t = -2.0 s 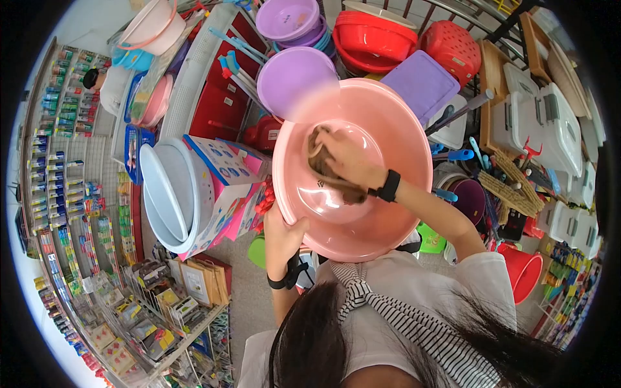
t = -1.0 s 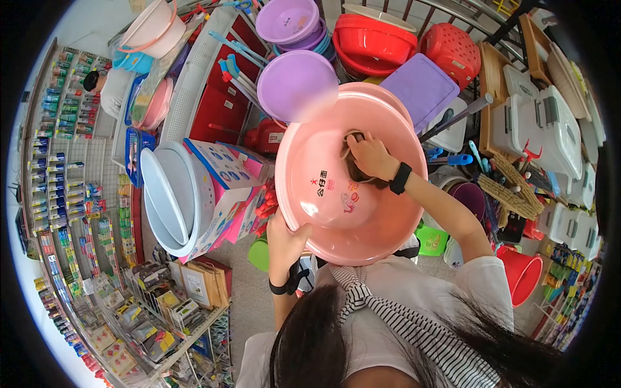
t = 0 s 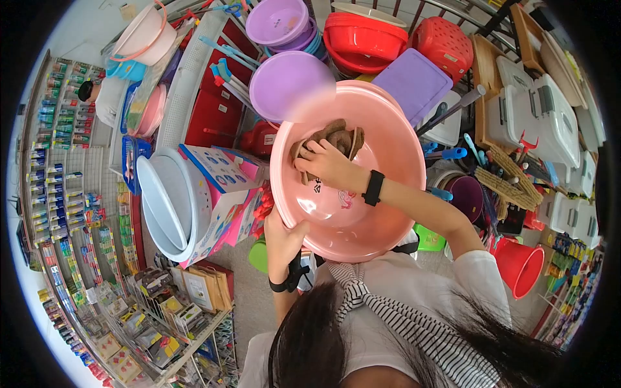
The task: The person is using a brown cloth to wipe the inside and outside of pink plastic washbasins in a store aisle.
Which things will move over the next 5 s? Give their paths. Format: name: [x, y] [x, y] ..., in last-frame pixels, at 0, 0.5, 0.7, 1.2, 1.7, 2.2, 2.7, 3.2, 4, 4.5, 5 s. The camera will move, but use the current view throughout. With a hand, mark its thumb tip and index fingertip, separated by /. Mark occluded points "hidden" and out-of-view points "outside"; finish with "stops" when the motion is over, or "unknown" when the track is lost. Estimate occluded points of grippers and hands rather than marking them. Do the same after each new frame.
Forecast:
brown cloth: [332, 144] [370, 191] [365, 220] [317, 185] [314, 186] [347, 190] [426, 156] [373, 160] [314, 69] [323, 82] [325, 68]
pink plastic washbasin: [347, 175] [343, 177] [345, 175] [343, 175] [344, 173] [329, 169] [290, 167] [287, 156] [275, 79] [281, 81] [285, 83]
left hand: [303, 220]/[298, 196] [298, 223]/[296, 198] [300, 217]/[295, 195] [295, 226]/[292, 200] [295, 223]/[291, 198] [287, 221]/[281, 197] [253, 217]/[247, 196] [244, 193]/[241, 183] [250, 109]/[246, 116] [258, 109]/[242, 109] [264, 114]/[245, 112]
right hand: [312, 170]/[303, 164] [359, 171]/[356, 167] [353, 214]/[336, 212] [314, 168]/[300, 152] [308, 187]/[295, 180] [349, 190]/[328, 171] [439, 123]/[420, 126] [357, 145]/[355, 139] [308, 54]/[315, 54] [316, 63]/[321, 67] [321, 50]/[321, 50]

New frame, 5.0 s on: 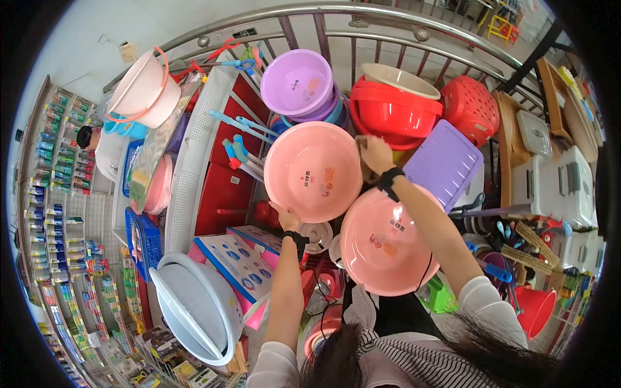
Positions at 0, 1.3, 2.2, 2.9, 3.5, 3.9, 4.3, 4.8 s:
brown cloth: [366, 163] [432, 289] [436, 274] [435, 274] [458, 253] [411, 264] [332, 275] [337, 283]
pink plastic washbasin: [390, 241] [390, 241] [393, 236] [392, 237] [392, 239] [412, 259] [412, 259] [395, 239]
left hand: [289, 204]/[267, 200] [324, 292]/[325, 287] [346, 241]/[335, 237] [344, 241]/[334, 234] [344, 242]/[333, 237] [406, 284]/[386, 235] [319, 276]/[309, 257] [344, 265]/[331, 262]
right hand: [361, 141]/[360, 138] [434, 263]/[440, 263] [432, 255]/[442, 252] [432, 248]/[445, 244] [461, 263]/[479, 233] [413, 272]/[423, 245] [440, 261]/[445, 245] [436, 245]/[444, 238]

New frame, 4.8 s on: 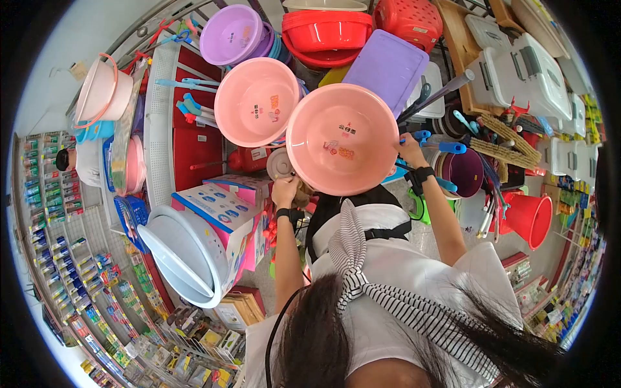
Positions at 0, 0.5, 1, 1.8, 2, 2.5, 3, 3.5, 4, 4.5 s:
brown cloth: [299, 194] [300, 187] [298, 187] [260, 166] [257, 175] [261, 192] [259, 200] [265, 196] [276, 166] [266, 166]
left hand: [299, 174]/[290, 176] [295, 168]/[291, 162] [300, 161]/[290, 160] [265, 168]/[255, 173] [257, 173]/[248, 180] [258, 191]/[252, 196] [251, 195]/[254, 202] [252, 197]/[248, 195] [293, 166]/[277, 168] [294, 168]/[267, 159]

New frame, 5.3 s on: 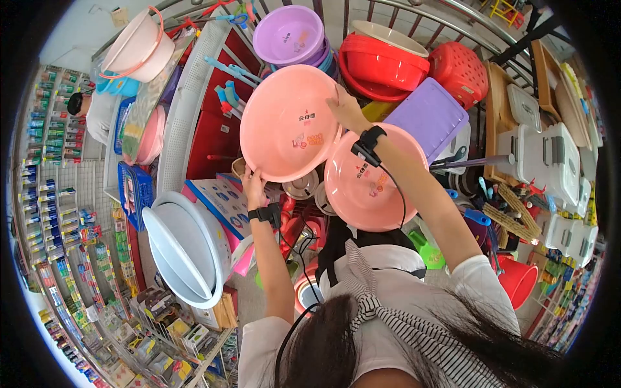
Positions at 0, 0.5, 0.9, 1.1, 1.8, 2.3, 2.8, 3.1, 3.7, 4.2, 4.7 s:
brown cloth: [242, 169] [243, 147] [256, 155] [257, 152] [272, 196] [320, 205] [331, 212] [371, 200] [436, 206] [448, 207] [444, 207]
pink plastic washbasin: [293, 123] [295, 108] [299, 113] stops
left hand: [259, 163]/[254, 155] [260, 142]/[253, 136] [274, 150]/[268, 147] [276, 150]/[271, 148] [285, 191]/[288, 185] [331, 186]/[322, 186] [319, 191]/[319, 189] [317, 185]/[316, 175] [338, 196]/[325, 193] [336, 196]/[325, 194] [346, 196]/[337, 184]
right hand: [326, 96]/[332, 80] [332, 103]/[344, 82] [340, 118]/[346, 93] [341, 119]/[347, 95] [369, 123]/[370, 107] [419, 190]/[428, 181] [339, 238]/[338, 193] [359, 218]/[362, 200] [434, 204]/[447, 191] [443, 206]/[454, 195] [449, 196]/[452, 187]

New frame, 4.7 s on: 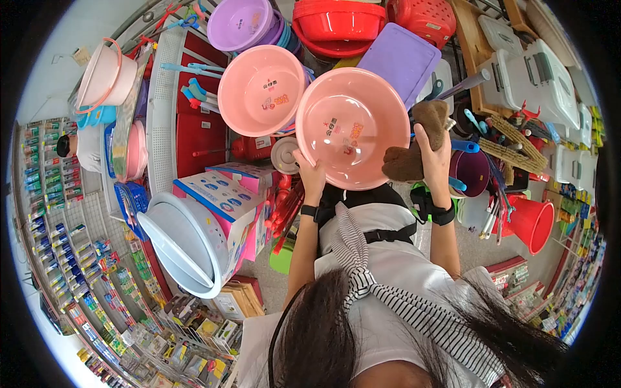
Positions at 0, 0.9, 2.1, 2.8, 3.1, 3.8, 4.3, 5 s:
brown cloth: [419, 141] [487, 117] [342, 147] [339, 164] [338, 170] [339, 171] [332, 166] [330, 167]
pink plastic washbasin: [352, 128] [320, 163] [335, 162] [333, 165] [333, 166] [330, 166] [326, 165] [324, 164]
left hand: [319, 154]/[307, 145] [247, 204]/[246, 185] [265, 188]/[268, 172] [264, 191]/[268, 176] [264, 193]/[267, 178] [263, 198]/[264, 180] [261, 197]/[263, 177] [259, 197]/[259, 177]
right hand: [421, 127]/[424, 118] [514, 81]/[510, 70] [303, 151]/[298, 145] [301, 184]/[295, 182] [302, 198]/[301, 192] [306, 194]/[299, 191] [298, 186]/[292, 181] [307, 192]/[304, 188]

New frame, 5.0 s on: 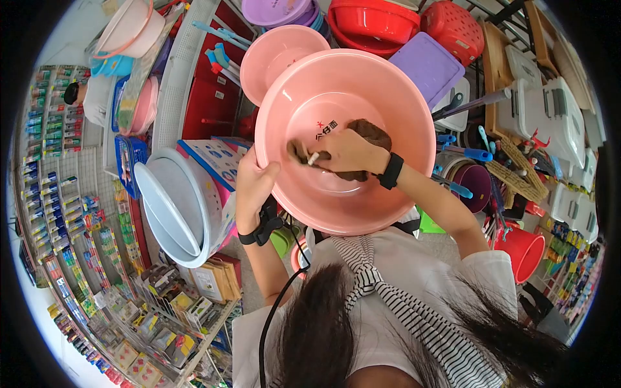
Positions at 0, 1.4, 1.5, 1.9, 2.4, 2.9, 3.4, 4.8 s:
brown cloth: [349, 147] [357, 125] [360, 116] [385, 164] [342, 167] [348, 169] [337, 169] [342, 169]
pink plastic washbasin: [345, 143] [353, 148] [351, 149] [349, 156] [350, 147] [341, 146] [344, 146] [356, 145]
left hand: [274, 162]/[277, 142] [284, 169]/[286, 144] [283, 170]/[284, 147] [282, 172]/[284, 149] [278, 165]/[282, 142] [273, 165]/[273, 142] [279, 162]/[276, 143] [292, 153]/[288, 142]
right hand: [322, 168]/[319, 164] [334, 126]/[313, 108] [346, 116]/[332, 100] [375, 147]/[377, 149] [327, 157]/[323, 155] [330, 180]/[329, 177] [313, 156]/[311, 155] [321, 181]/[305, 171]

